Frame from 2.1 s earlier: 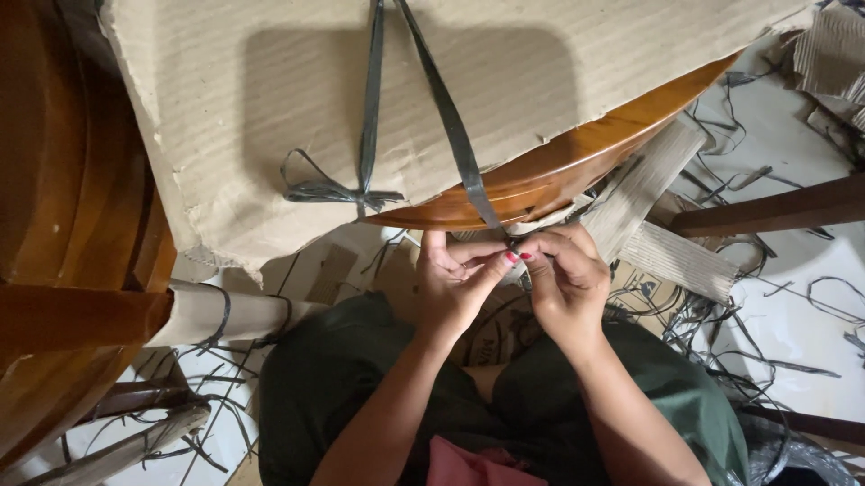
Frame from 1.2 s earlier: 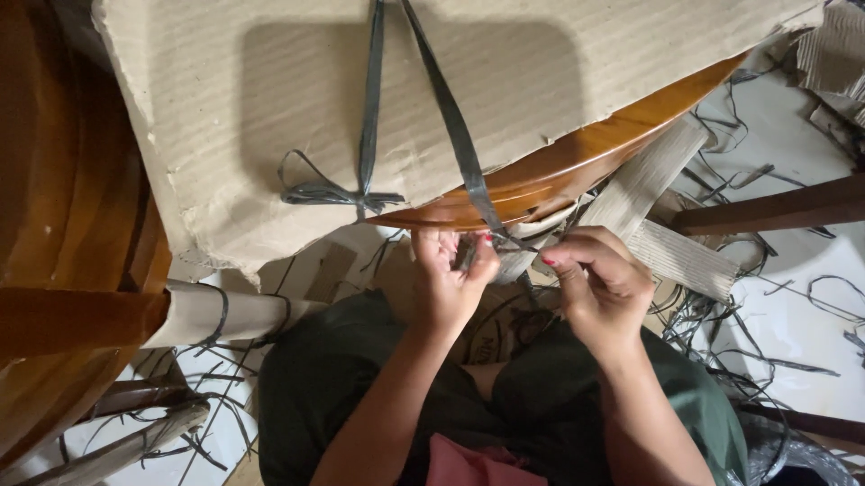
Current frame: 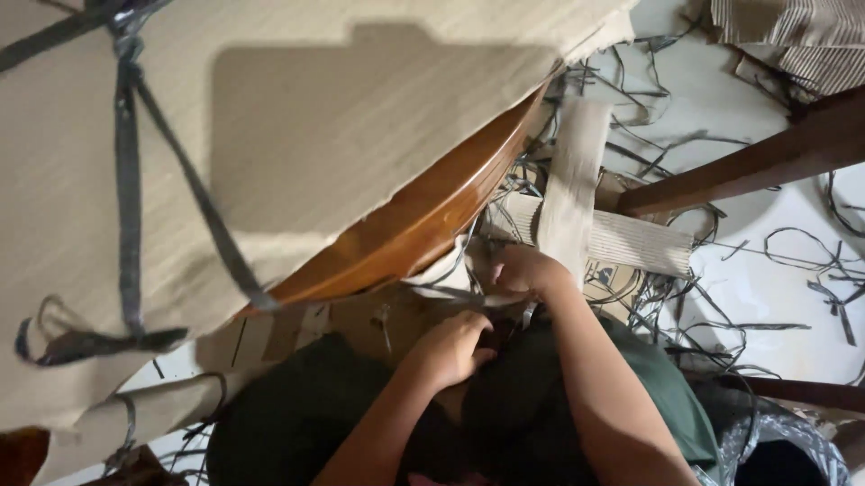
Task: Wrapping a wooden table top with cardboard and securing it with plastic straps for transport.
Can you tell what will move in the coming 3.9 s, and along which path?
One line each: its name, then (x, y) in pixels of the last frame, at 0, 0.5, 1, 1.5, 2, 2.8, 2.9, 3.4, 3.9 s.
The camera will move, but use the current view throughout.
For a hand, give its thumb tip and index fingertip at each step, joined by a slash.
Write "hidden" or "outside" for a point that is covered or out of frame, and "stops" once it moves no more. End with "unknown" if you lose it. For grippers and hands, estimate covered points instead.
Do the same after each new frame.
short grey plastic strap piece: hidden hidden (532, 207) (463, 339) (433, 343) (452, 325) stops
left hand: (494, 356)/(488, 331) (491, 353)/(485, 332) (496, 339)/(494, 311) (443, 315)/(464, 312) (434, 336)/(426, 315) (444, 337)/(437, 324) (448, 339)/(441, 326) (456, 341)/(449, 329) (457, 341)/(449, 325)
right hand: (499, 286)/(487, 284) (485, 227)/(507, 179) (530, 218)/(536, 215) (479, 354)/(480, 352) (438, 365)/(430, 340) (466, 341)/(464, 318) (462, 338)/(464, 317) (450, 332)/(455, 328) (451, 330)/(456, 331)

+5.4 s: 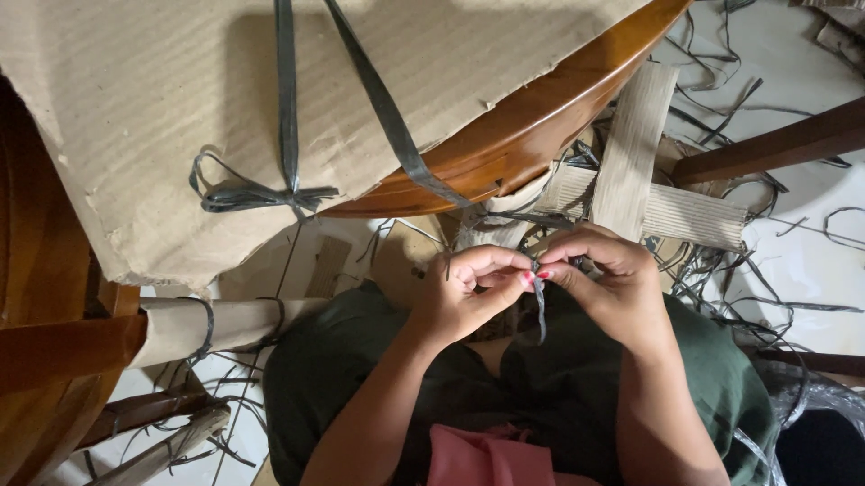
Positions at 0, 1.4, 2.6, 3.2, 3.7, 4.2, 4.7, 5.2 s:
short grey plastic strap piece: (535, 271) (526, 266) (525, 268) (533, 256) (536, 255) (534, 254) (538, 267) (537, 248)
left hand: (526, 280)/(533, 266) (525, 260)/(531, 252) (522, 254)/(525, 249) (528, 250)/(528, 246) (527, 257)/(527, 253) (528, 256)/(523, 249) (527, 256)/(527, 249) (506, 241)/(514, 237)
right hand: (537, 268)/(542, 263) (527, 268)/(534, 259) (532, 265)/(529, 264) (539, 252)/(542, 249) (543, 246)/(544, 260) (537, 260)/(540, 264) (546, 260)/(548, 256) (568, 233)/(570, 242)

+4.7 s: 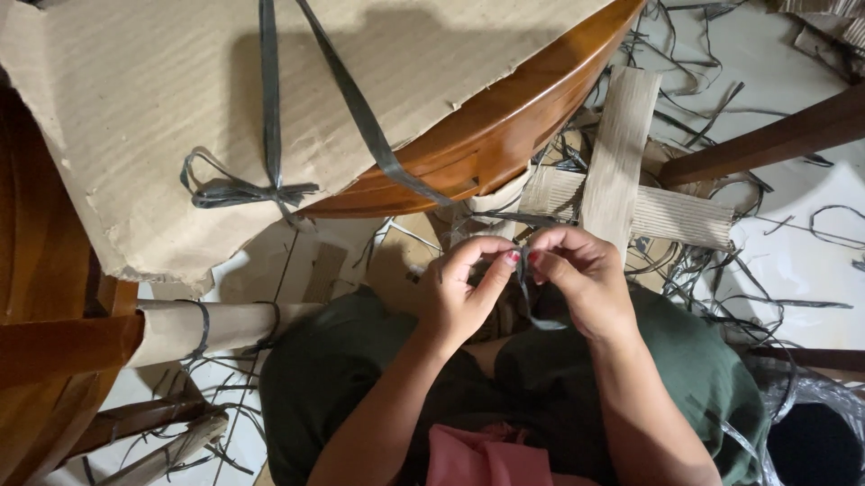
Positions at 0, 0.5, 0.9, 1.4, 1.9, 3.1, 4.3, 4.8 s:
short grey plastic strap piece: (523, 263) (522, 246) (513, 266) (527, 255) (518, 241) (529, 218) (529, 192) (530, 184)
left hand: (512, 253)/(511, 246) (491, 239)/(499, 235) (451, 228)/(465, 235) (473, 262)/(467, 256) (443, 237)/(451, 248) (445, 256)/(438, 240) (446, 251)/(441, 231) (437, 236)/(422, 216)
right hand: (532, 257)/(533, 253) (550, 230)/(553, 238) (585, 214)/(589, 219) (593, 214)/(596, 219) (577, 208)/(564, 239) (562, 193)/(549, 189) (584, 186)/(579, 181) (566, 168)/(566, 176)

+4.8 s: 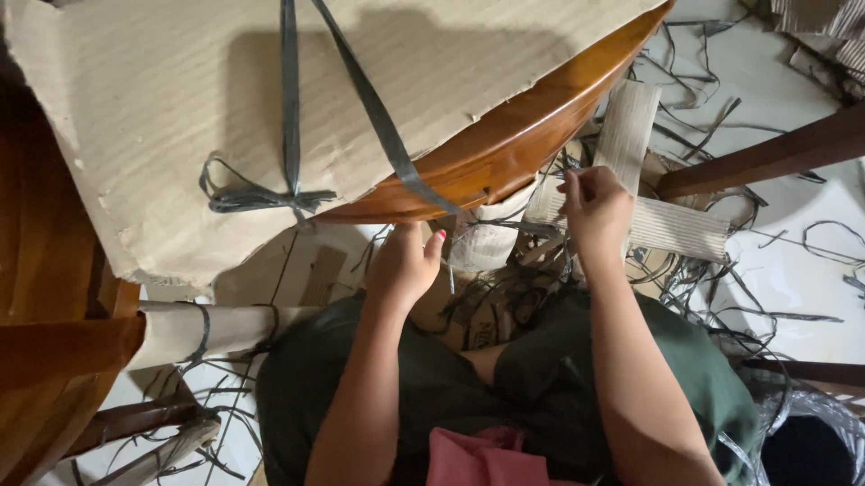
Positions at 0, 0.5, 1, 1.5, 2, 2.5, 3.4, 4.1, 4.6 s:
short grey plastic strap piece: (532, 192) (524, 199) (512, 243) (513, 246) (510, 247) (516, 248) (488, 249) (498, 264) (501, 240)
left hand: (439, 241)/(424, 221) (449, 197)/(450, 200) (439, 253)/(433, 248) (491, 264)/(508, 259) (498, 246)/(514, 252) (495, 250)/(513, 253) (483, 242)/(484, 244) (485, 259)/(492, 257) (473, 253)/(489, 251)
right hand: (568, 177)/(568, 185) (507, 190)/(507, 198) (526, 218)/(526, 211) (520, 245)/(521, 245) (505, 260)/(506, 261) (519, 256)/(518, 239) (509, 251)/(496, 251) (504, 259)/(503, 261) (528, 213)/(530, 219)

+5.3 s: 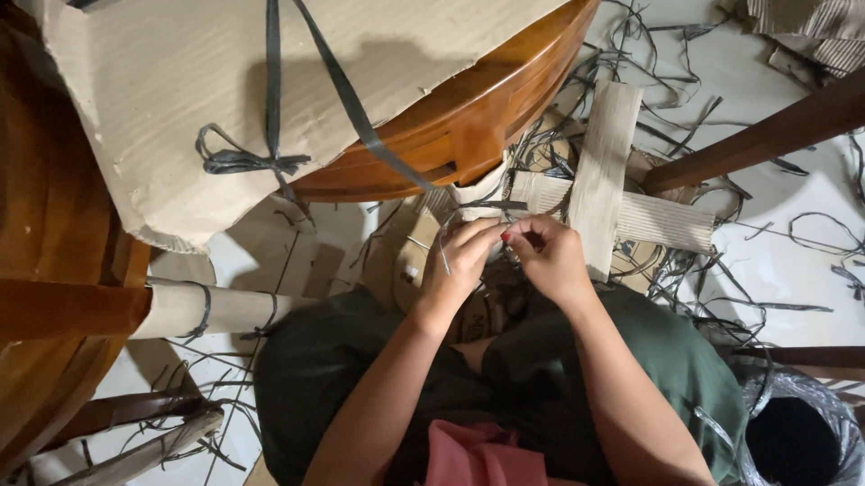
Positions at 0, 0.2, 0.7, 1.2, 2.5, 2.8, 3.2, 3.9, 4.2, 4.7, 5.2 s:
short grey plastic strap piece: (506, 225) (510, 227) (505, 228) (502, 229) (500, 238) (499, 244) (495, 242) (497, 240) (493, 232) (483, 229) (483, 229)
left hand: (499, 234)/(511, 228) (497, 233)/(510, 230) (489, 232)/(503, 234) (490, 231)/(502, 236) (493, 247)/(502, 251) (493, 245)/(499, 246) (482, 240)/(495, 232) (483, 245)/(482, 242) (482, 246)/(478, 245) (413, 254)/(417, 238) (404, 270)/(409, 257)
right hand: (509, 236)/(510, 234) (517, 227)/(514, 226) (511, 223)/(514, 217) (507, 227)/(513, 222) (502, 227)/(495, 230) (497, 232)/(492, 234) (498, 231)/(489, 237) (500, 233)/(513, 230) (520, 221)/(532, 225) (501, 280)/(504, 275) (445, 310)/(445, 310)

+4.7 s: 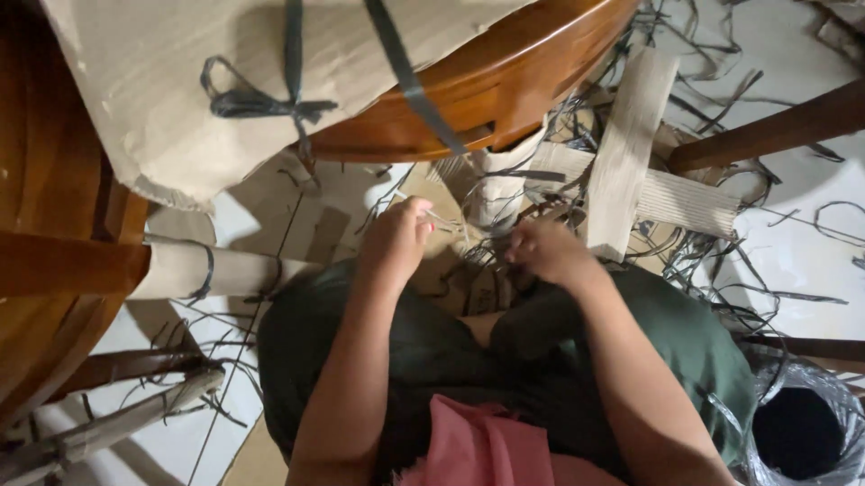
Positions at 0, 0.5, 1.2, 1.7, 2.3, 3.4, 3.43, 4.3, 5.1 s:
short dark plastic strap piece: hidden hidden (522, 241) (554, 210) (540, 152) (491, 241) (491, 239) (499, 233) (504, 241)
left hand: (425, 224)/(429, 207) (414, 240)/(419, 226) (506, 246)/(509, 267) (464, 233)/(453, 246) (464, 191)/(461, 176) (475, 223)/(480, 221) (477, 222)/(481, 220) (486, 255)/(490, 256) (495, 241)/(505, 241)
right hand: (513, 255)/(516, 249) (452, 282)/(451, 282) (511, 256)/(500, 241) (623, 212)/(612, 202) (566, 168)/(558, 166) (515, 245)/(512, 244) (513, 246)/(510, 245) (501, 243)/(505, 246) (500, 241)/(499, 234)

